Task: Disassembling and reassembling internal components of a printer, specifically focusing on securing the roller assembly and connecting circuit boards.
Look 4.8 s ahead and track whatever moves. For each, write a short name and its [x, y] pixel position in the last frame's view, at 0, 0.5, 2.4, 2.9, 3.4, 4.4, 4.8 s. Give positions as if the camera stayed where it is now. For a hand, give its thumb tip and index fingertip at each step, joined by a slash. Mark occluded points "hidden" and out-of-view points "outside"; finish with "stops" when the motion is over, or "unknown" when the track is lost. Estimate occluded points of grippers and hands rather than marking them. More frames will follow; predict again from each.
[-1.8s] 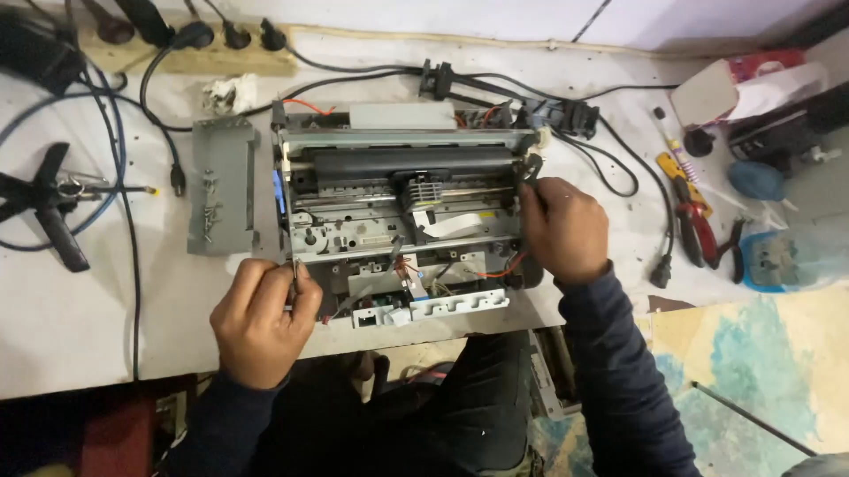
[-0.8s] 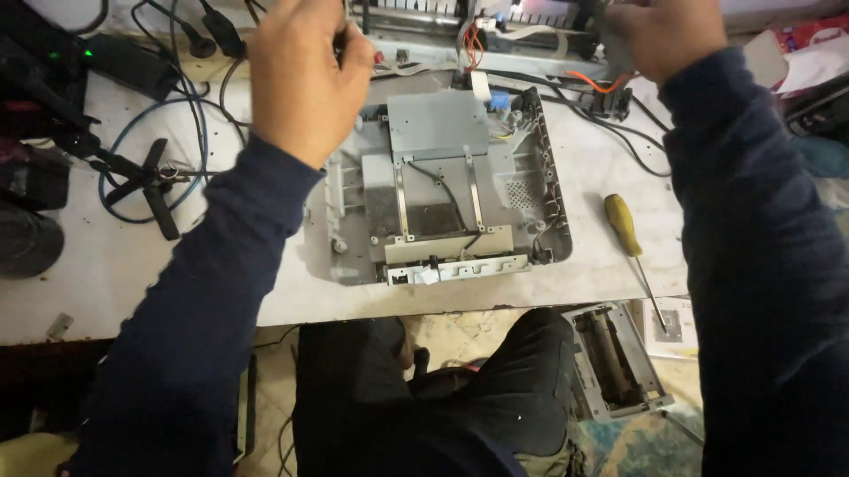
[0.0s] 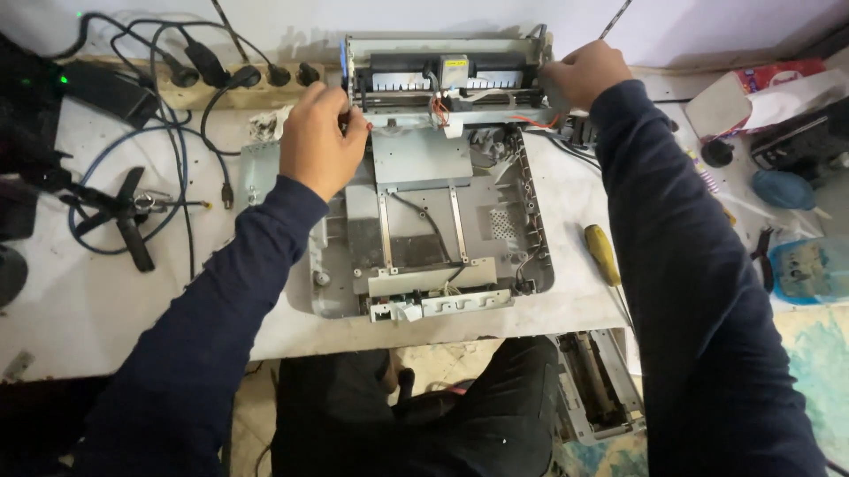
printer roller and carriage assembly: [448, 82] [449, 130] [449, 130] [449, 130] [449, 130] [459, 64] [465, 46]
left hand: [352, 111]/[337, 130] [323, 150]/[327, 149] unknown
right hand: [543, 63]/[559, 84] [698, 279]/[667, 300] [474, 423]/[476, 395] [461, 415]/[463, 388] [590, 225]/[605, 205] [570, 82]/[570, 92] [568, 23]/[574, 51]

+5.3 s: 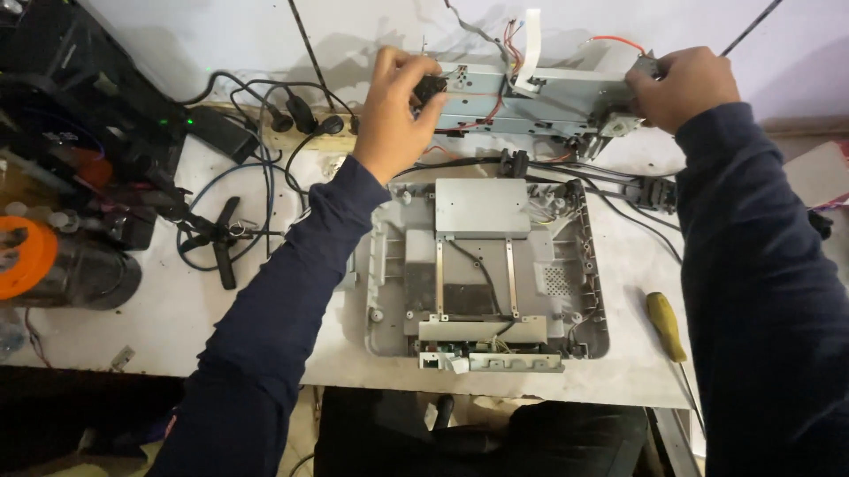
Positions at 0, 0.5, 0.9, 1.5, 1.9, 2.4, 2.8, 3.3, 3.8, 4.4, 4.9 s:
left hand: [444, 93]/[436, 70] [435, 85]/[432, 86] [432, 85]/[433, 88] [430, 87]/[427, 85] [435, 88]/[427, 84] [434, 83]/[431, 82] [437, 75]/[436, 66] [437, 84]/[437, 68] [435, 78]/[438, 67] [435, 80]/[442, 46] [438, 86]/[448, 64]
right hand: [634, 72]/[661, 97] [632, 69]/[654, 99] [630, 69]/[652, 102] [629, 72]/[651, 99] [630, 71]/[652, 96] [627, 72]/[660, 96] [630, 73]/[658, 93] [631, 71]/[655, 97] [631, 71]/[654, 94] [626, 78]/[649, 99] [525, 112]/[525, 108]

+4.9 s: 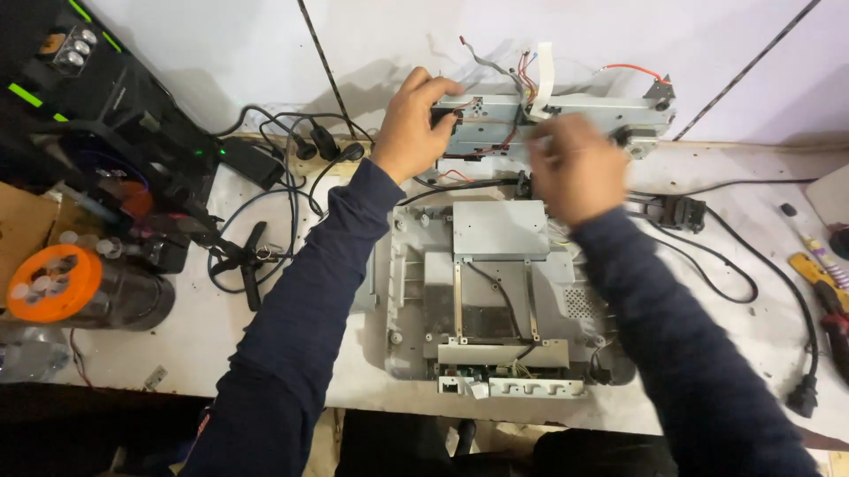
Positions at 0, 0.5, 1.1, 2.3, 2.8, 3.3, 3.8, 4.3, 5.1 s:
printer roller and carriage assembly: [544, 130] [555, 130] [554, 132] [545, 137] [547, 138] [544, 134] [548, 133] [538, 159] [538, 159]
left hand: [453, 117]/[462, 97] [447, 115]/[460, 97] [449, 117]/[460, 97] [449, 121]/[459, 103] [468, 128]/[457, 98] [471, 119]/[458, 92] [477, 123]/[465, 78] unknown
right hand: [537, 140]/[538, 137] [474, 130]/[475, 127] [465, 128]/[469, 128] [553, 134]/[557, 138] [713, 272]/[714, 274] outside outside outside [548, 376]/[555, 352]

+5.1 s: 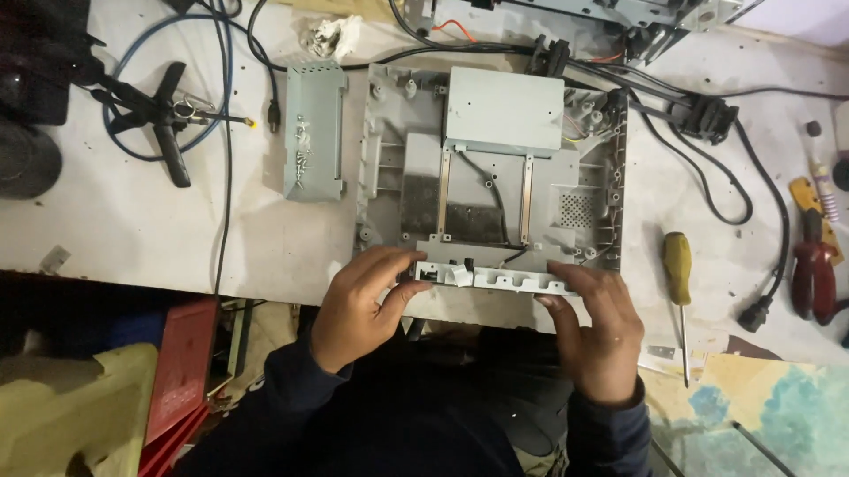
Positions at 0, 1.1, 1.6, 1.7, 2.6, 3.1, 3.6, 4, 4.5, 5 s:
metal tray with green circuit board: [491, 273] [501, 275] [500, 298] [498, 300] [503, 324] [488, 297] [487, 285] [490, 285] stops
left hand: [425, 286]/[424, 259] [427, 278]/[428, 256] [432, 316]/[430, 283] [426, 309]/[430, 285] [443, 338]/[433, 323] [443, 307]/[431, 288] [435, 316]/[426, 280] [426, 305]/[423, 276] [435, 296]/[427, 270] [429, 297]/[428, 275]
right hand: [544, 293]/[557, 269] [560, 296]/[578, 271] [564, 318]/[577, 296] [565, 314]/[577, 298] [593, 342]/[598, 327] [558, 312]/[574, 304] [555, 297]/[559, 293] [565, 302]/[558, 286] [575, 293]/[560, 281] [568, 289]/[557, 278]

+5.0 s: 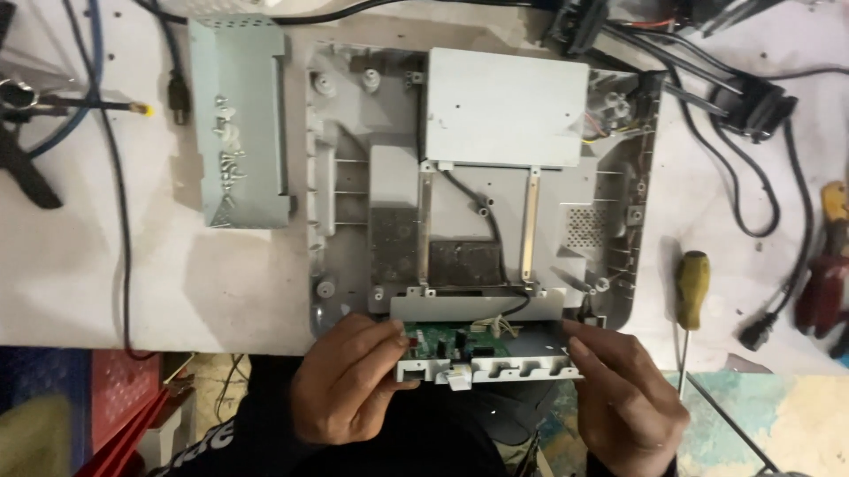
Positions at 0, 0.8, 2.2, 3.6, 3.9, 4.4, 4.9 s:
printer roller and carriage assembly: [663, 11] [663, 11] [663, 11] [663, 11] [663, 11] [663, 11] outside
left hand: [405, 371]/[403, 342] [410, 375]/[403, 335] [412, 387]/[400, 364] [323, 360]/[324, 341] [303, 360]/[296, 359] outside outside
right hand: [580, 359]/[570, 351] [572, 351]/[565, 340] [561, 375]/[597, 338] [627, 314]/[631, 313] [656, 324]/[652, 315] outside outside

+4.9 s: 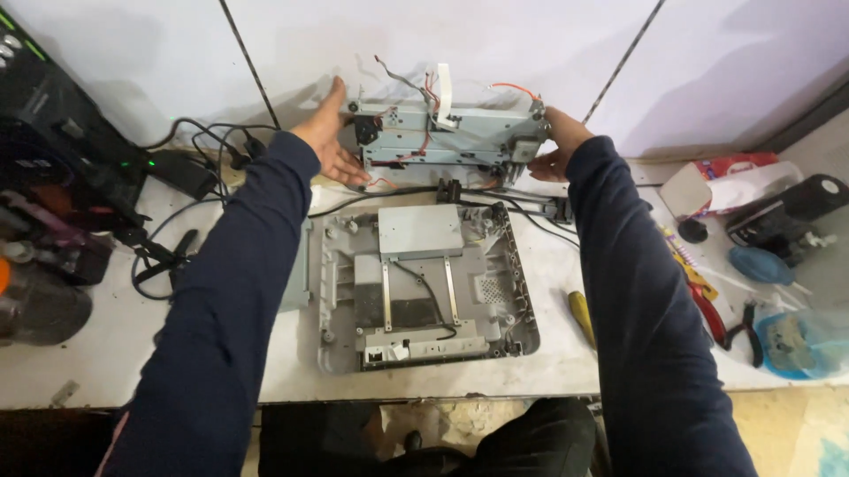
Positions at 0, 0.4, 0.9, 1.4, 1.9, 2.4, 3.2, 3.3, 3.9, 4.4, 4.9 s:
printer roller and carriage assembly: [448, 136] [450, 142] [449, 150] [447, 159] [444, 175] [421, 224] [398, 280] [398, 279] [411, 251] [414, 246] [438, 223]
left hand: [336, 75]/[344, 116] [358, 95]/[361, 138] [354, 77]/[348, 130] [361, 127]/[360, 137] [359, 148]/[359, 146] [321, 232]/[318, 171] [319, 310]/[311, 238] [318, 305]/[310, 235] [314, 244]/[310, 247] [303, 227]/[312, 236] [258, 266]/[254, 235]
right hand: [535, 99]/[531, 135] [536, 119]/[535, 152] [536, 116]/[529, 143] [528, 136]/[525, 156] [527, 155]/[529, 164] [552, 211]/[552, 195] [514, 272]/[510, 246] [513, 267]/[510, 245] [541, 276]/[539, 227] [539, 273]/[537, 213] [546, 259]/[539, 203]

